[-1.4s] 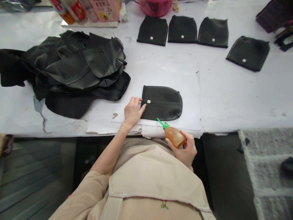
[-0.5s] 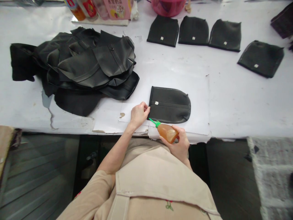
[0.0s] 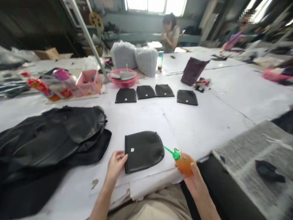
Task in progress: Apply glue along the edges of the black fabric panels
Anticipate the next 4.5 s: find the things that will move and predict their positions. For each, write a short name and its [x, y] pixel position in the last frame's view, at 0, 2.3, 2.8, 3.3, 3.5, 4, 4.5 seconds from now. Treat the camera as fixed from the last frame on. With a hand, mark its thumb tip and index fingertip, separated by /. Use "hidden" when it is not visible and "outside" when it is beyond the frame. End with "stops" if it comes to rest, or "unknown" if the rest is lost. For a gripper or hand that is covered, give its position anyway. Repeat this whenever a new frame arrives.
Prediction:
amber glue bottle with green nozzle: [184, 163] hidden hidden [186, 154] [188, 156] stops
black fabric panel: [144, 151] [214, 114] stops
black fabric panel: hidden hidden [80, 121] [118, 122] [142, 144] [147, 145] [145, 146]
left hand: [129, 153]/[124, 151] [176, 141]/[178, 139] [93, 132]/[96, 128] [107, 137]/[106, 132] [138, 159]/[138, 161] [148, 168]/[147, 159] [148, 169]/[146, 162]

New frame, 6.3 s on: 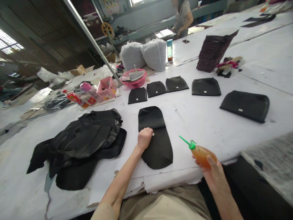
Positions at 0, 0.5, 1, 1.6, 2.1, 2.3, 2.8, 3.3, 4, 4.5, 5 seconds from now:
amber glue bottle with green nozzle: [203, 156] [201, 157] [211, 158] [191, 142] [180, 131] [179, 130] [178, 130] [178, 132] [181, 138] [184, 145] [186, 152]
black fabric panel: [155, 137] [156, 137] [155, 143] stops
left hand: [152, 132]/[152, 133] [152, 130]/[153, 131] [148, 125]/[148, 126] [161, 135]/[159, 130] [163, 138]/[160, 128] stops
right hand: [206, 154]/[201, 148] [204, 155]/[200, 149] [214, 156]/[208, 149] [190, 142]/[196, 139] [175, 134]/[183, 126] [174, 133]/[182, 125] [172, 133]/[178, 123] [173, 135]/[179, 125] [176, 142]/[181, 131] [179, 149]/[185, 137] [182, 157]/[187, 143]

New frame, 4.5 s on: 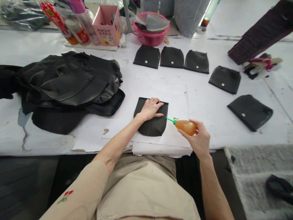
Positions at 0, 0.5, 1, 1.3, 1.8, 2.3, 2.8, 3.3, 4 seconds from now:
amber glue bottle with green nozzle: [185, 127] [185, 134] [185, 137] [184, 139] [183, 146] [182, 148] [182, 148] [189, 147] [196, 149]
left hand: [161, 115]/[162, 105] [161, 114]/[163, 105] [157, 133]/[160, 126] [157, 131]/[159, 126] [156, 131]/[159, 126] [156, 131]/[159, 126] [157, 131]/[159, 126] [161, 128]/[162, 123] [163, 127]/[163, 121]
right hand: [179, 129]/[189, 120] [179, 136]/[189, 127] [179, 140]/[189, 129] [178, 143]/[189, 133] [177, 149]/[188, 139] [177, 151]/[187, 142] [178, 152]/[187, 142] [183, 149]/[195, 141] [191, 151]/[201, 144]

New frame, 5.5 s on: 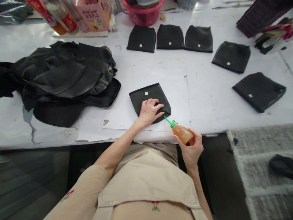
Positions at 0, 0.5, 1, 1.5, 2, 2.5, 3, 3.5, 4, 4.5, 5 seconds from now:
amber glue bottle with green nozzle: [182, 134] [182, 133] [178, 135] [177, 136] [176, 135] [173, 137] [170, 137] [167, 135] [179, 135] [178, 134] [192, 135]
left hand: [163, 112]/[163, 106] [155, 119]/[159, 111] [155, 122]/[158, 110] [150, 126]/[157, 113] [151, 124]/[157, 112] [149, 123]/[156, 113] [149, 122]/[156, 112] [149, 119]/[156, 113] [149, 118]/[156, 113] [149, 118]/[156, 112] [157, 116]/[159, 108]
right hand: [176, 135]/[189, 129] [176, 135]/[188, 128] [172, 137]/[184, 129] [170, 139]/[183, 131] [170, 139]/[182, 130] [167, 140]/[178, 131] [164, 140]/[176, 131] [162, 138]/[172, 128] [174, 136]/[184, 129] [171, 137]/[183, 129] [192, 135]/[195, 129]

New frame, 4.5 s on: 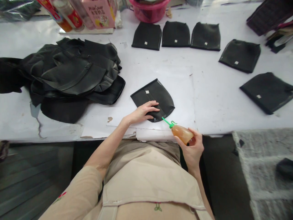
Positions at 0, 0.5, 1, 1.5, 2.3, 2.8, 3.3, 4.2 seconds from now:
amber glue bottle with green nozzle: [182, 134] [197, 135] [186, 135] [186, 134] [183, 135] [176, 135] [173, 135] [157, 132]
left hand: [153, 116]/[160, 111] [161, 115]/[163, 107] [165, 113]/[165, 106] [165, 115]/[166, 106] [164, 114]/[165, 105] [164, 112]/[165, 105] [144, 110]/[142, 103] [141, 109]/[139, 103]
right hand: [176, 136]/[188, 129] [198, 135]/[200, 130] [178, 136]/[193, 130] [178, 136]/[193, 130] [176, 137]/[190, 130] [169, 137]/[182, 130] [166, 137]/[179, 129] [152, 136]/[161, 125]

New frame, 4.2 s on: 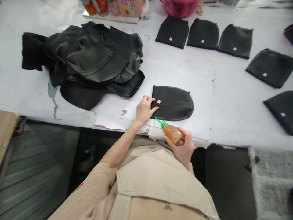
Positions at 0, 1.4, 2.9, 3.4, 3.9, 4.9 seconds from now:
amber glue bottle with green nozzle: [173, 134] [234, 122] hidden hidden [228, 121] [228, 120]
black fabric panel: [172, 103] [180, 103] [178, 33] [178, 34] [176, 36] [176, 36]
black fabric panel: [95, 60] [95, 60] [95, 60] [95, 60] [105, 60] [176, 115]
left hand: [157, 107]/[155, 101] [161, 98]/[157, 97] [170, 46]/[168, 36] [171, 47]/[169, 43] [145, 73]/[142, 65] [161, 126]/[157, 125]
right hand: [166, 137]/[178, 128] [251, 124]/[238, 117] unknown

